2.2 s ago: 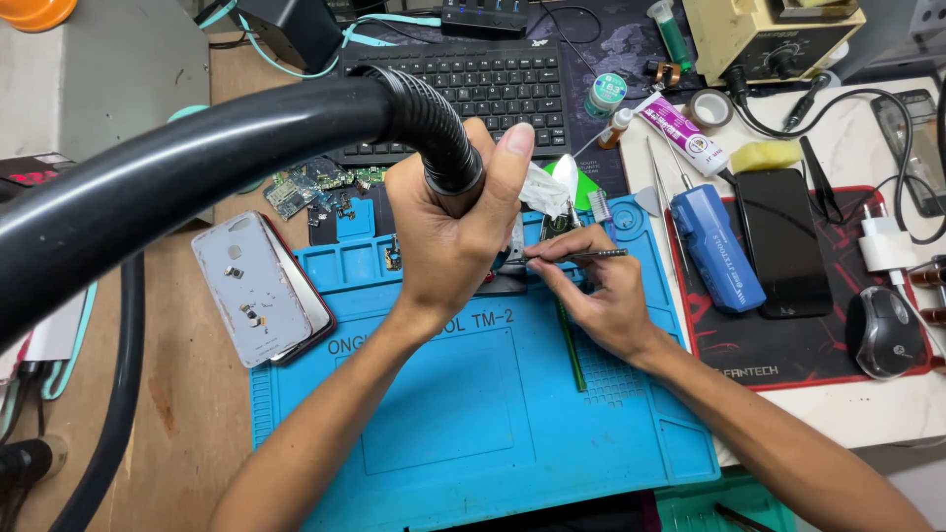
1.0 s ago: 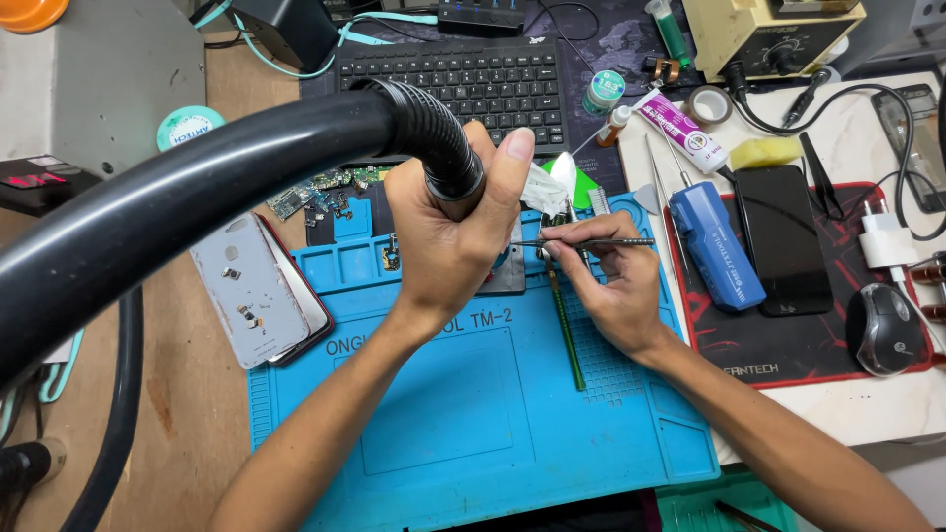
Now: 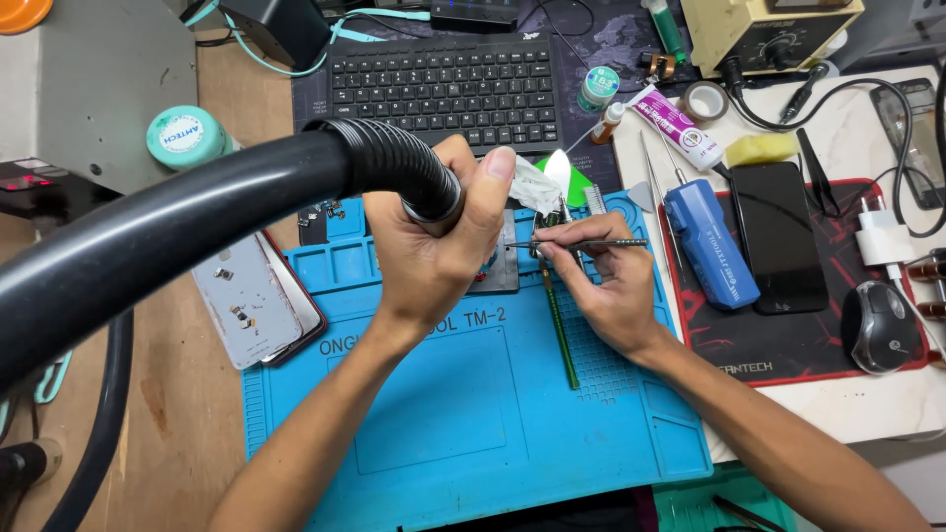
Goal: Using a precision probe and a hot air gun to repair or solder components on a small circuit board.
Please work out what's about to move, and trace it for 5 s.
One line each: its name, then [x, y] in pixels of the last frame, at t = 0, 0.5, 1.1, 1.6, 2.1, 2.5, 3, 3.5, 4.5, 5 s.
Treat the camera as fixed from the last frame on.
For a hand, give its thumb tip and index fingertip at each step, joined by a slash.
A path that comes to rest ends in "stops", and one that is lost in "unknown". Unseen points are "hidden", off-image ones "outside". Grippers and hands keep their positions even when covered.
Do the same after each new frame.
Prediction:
black hot air gun with hose: [426, 189] [431, 186] [439, 186] [443, 187] [442, 190] [434, 188] [404, 209] [418, 221] [418, 209] [420, 211]
left hand: [506, 159]/[453, 226] [509, 157]/[452, 226] [517, 158]/[460, 234] [521, 160]/[462, 230] [520, 161]/[462, 229] [514, 160]/[461, 234] [484, 174]/[449, 241] [498, 186]/[456, 246] [495, 177]/[453, 240] [496, 176]/[455, 236]

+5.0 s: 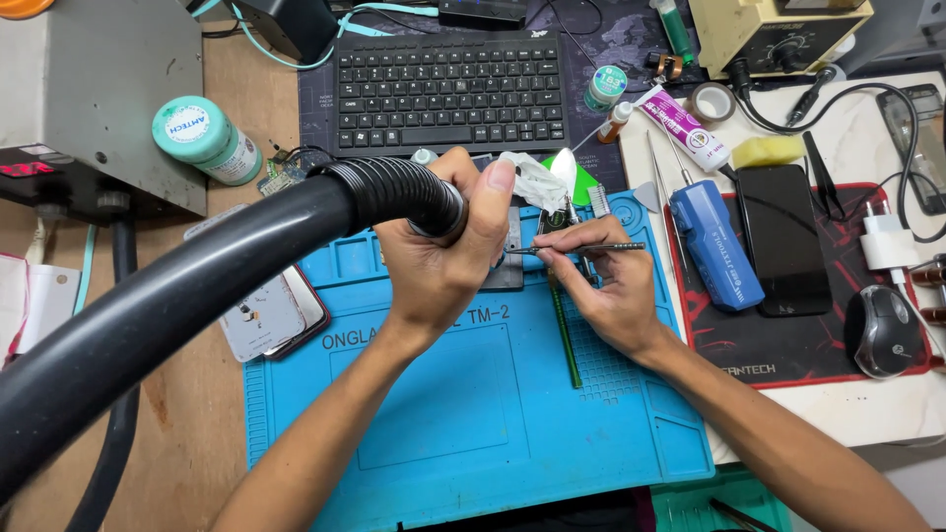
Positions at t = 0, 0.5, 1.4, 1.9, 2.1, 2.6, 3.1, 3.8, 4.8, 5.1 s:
left hand: [507, 169]/[465, 230] [510, 168]/[465, 231] [498, 162]/[450, 227] [512, 167]/[467, 231] [508, 166]/[460, 228] [512, 167]/[466, 233] [504, 166]/[456, 228] [496, 163]/[448, 226] stops

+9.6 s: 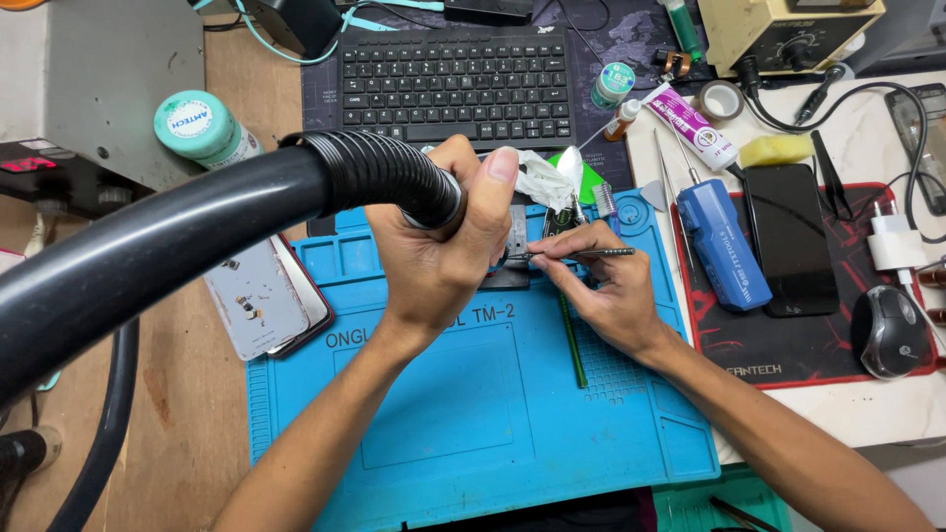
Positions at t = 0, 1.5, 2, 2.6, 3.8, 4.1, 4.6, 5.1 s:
thin metal precision tweezers: [571, 254] [616, 217] [593, 243] [583, 254] [577, 255] stops
right hand: [538, 265]/[549, 254] [580, 222]/[595, 209] [567, 251]/[569, 238] [554, 260]/[556, 248] [547, 262]/[549, 251] stops

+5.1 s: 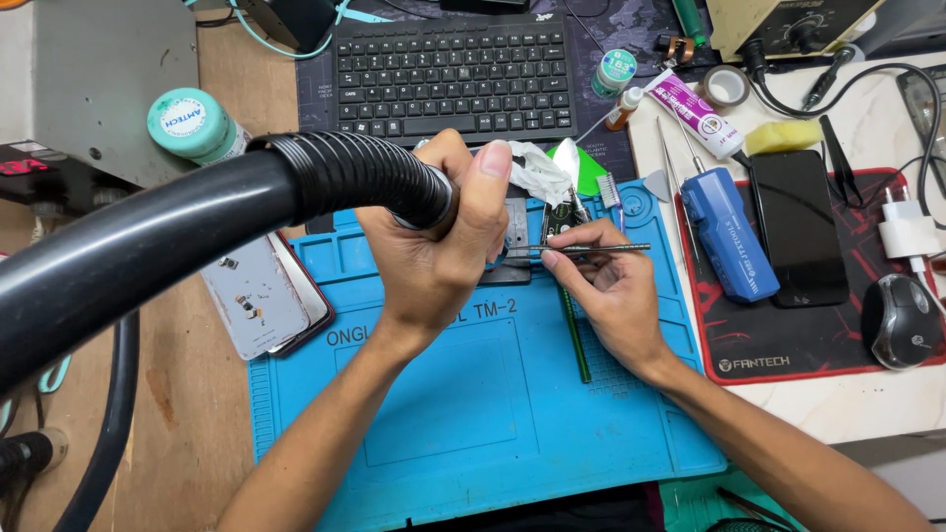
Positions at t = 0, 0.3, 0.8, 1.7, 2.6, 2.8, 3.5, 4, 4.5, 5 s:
black hot air gun with hose: [418, 192] [418, 192] [420, 193] [433, 190] [427, 197] [432, 196] [437, 199] [438, 199] [435, 190] [435, 190]
thin metal precision tweezers: [576, 248] [577, 248] [584, 245] [595, 232] stops
right hand: [549, 255]/[550, 244] [548, 256]/[549, 245] [553, 250]/[557, 240] [567, 236]/[567, 224] [561, 240]/[560, 229] stops

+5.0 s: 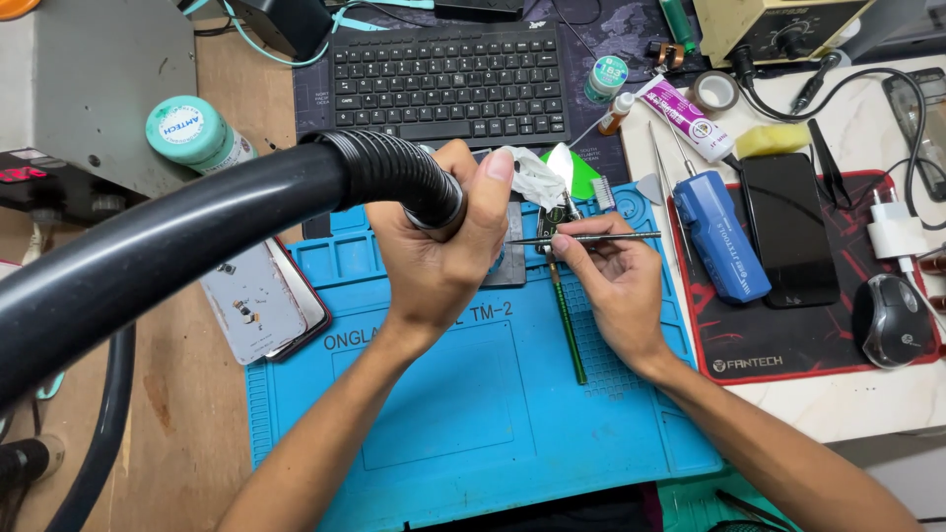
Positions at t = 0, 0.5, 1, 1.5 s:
black hot air gun with hose: [429, 194] [425, 194] [420, 200] [418, 220]
left hand: [507, 160]/[458, 228] [505, 160]/[457, 225] [500, 164]/[456, 231] [499, 180]/[460, 243]

